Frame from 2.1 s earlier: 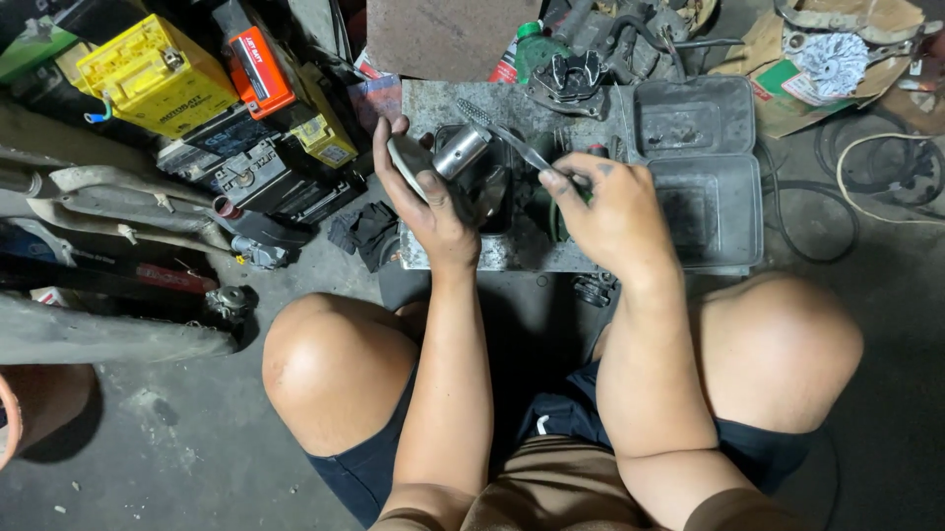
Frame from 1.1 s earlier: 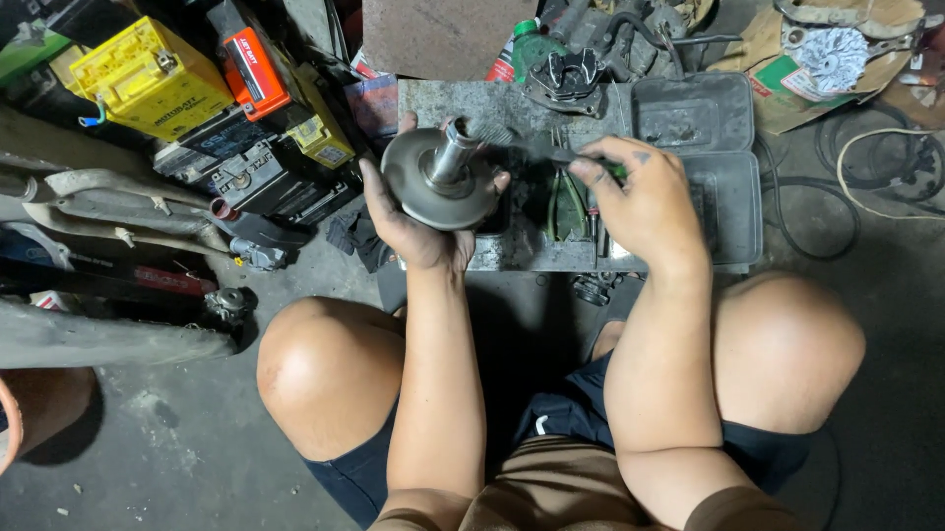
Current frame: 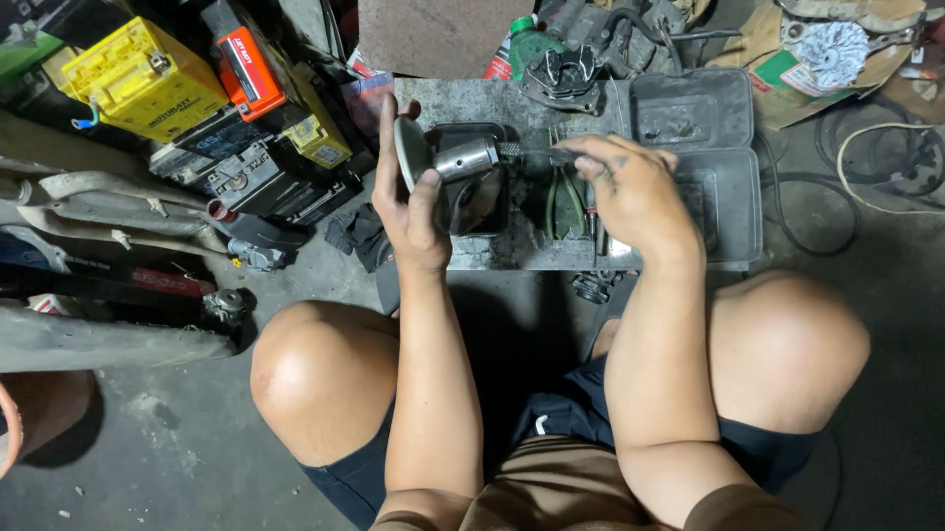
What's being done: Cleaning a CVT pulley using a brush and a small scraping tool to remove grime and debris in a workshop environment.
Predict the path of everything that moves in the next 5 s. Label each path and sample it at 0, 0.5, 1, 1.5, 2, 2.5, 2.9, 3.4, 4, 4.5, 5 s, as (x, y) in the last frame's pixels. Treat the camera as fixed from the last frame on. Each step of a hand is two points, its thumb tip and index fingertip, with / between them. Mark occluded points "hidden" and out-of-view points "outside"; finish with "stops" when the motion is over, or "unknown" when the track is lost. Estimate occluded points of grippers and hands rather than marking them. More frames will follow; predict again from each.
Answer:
metal CVT pulley half with shaft: (434, 165) (440, 164) (448, 146) (458, 122) (472, 102) (452, 109) (442, 131) (437, 149) (427, 152) (430, 153) (445, 146)
small brush with green and gray handle: (558, 156) (535, 167) (541, 141) (556, 122) (553, 94) (570, 128) (537, 164) (531, 153) (539, 160) (555, 160) (520, 166)
left hand: (436, 182)/(400, 105) (451, 183)/(405, 100) (454, 153)/(414, 73) (453, 126)/(429, 39) (468, 97)/(440, 13) (448, 103)/(419, 19) (440, 115)/(411, 42) (424, 131)/(401, 70) (397, 132)/(380, 81) (418, 132)/(385, 79) (458, 135)/(404, 84)
right hand: (586, 168)/(561, 150) (560, 178)/(541, 169) (567, 151)/(551, 137) (579, 125)/(563, 114) (577, 99)/(551, 99) (579, 155)/(557, 123) (542, 177)/(539, 166) (549, 157)/(527, 151) (556, 158)/(541, 166) (564, 160)/(552, 154) (533, 179)/(527, 177)

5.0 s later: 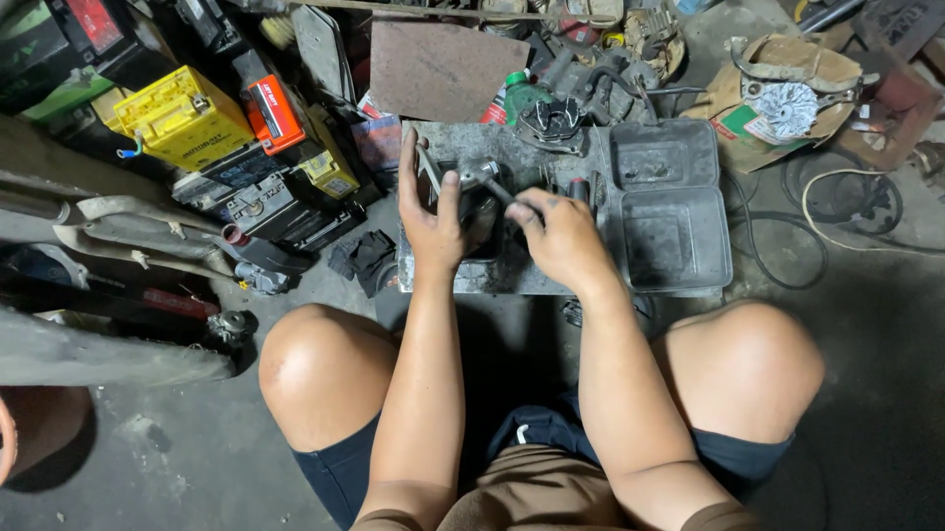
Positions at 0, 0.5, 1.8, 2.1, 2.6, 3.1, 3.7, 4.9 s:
metal CVT pulley half with shaft: (444, 180) (457, 185) (455, 183) (460, 182) (442, 177) (459, 179) (454, 172) (421, 175)
small brush with green and gray handle: (506, 198) (511, 192) (500, 201) (506, 191) (507, 189) (485, 189) (491, 201) (500, 201)
left hand: (455, 171)/(413, 131) (472, 184)/(429, 132) (476, 187)/(431, 133) (483, 191)/(438, 133) (457, 183)/(413, 129) (475, 194)/(438, 131) (451, 177)/(424, 121) (359, 172)/(367, 119)
right hand: (517, 207)/(512, 207) (520, 204)/(511, 209) (514, 211)/(505, 216) (518, 207)/(511, 211) (517, 205)/(512, 205) (504, 208)/(502, 245) (505, 210)/(512, 249) (508, 212)/(499, 214)

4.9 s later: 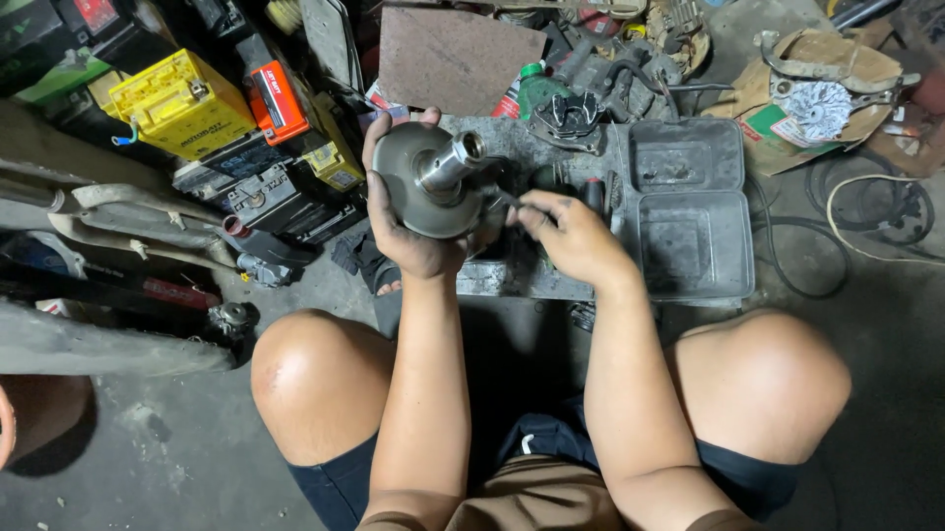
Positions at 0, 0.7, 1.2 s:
metal CVT pulley half with shaft: (431, 177) (480, 199) (493, 208)
small brush with green and gray handle: (512, 202) (544, 186) (535, 200)
left hand: (365, 172)/(375, 115) (431, 175)/(464, 113) (426, 169)/(492, 124)
right hand: (520, 214)/(511, 215) (558, 194)/(544, 190) (549, 204)/(535, 197)

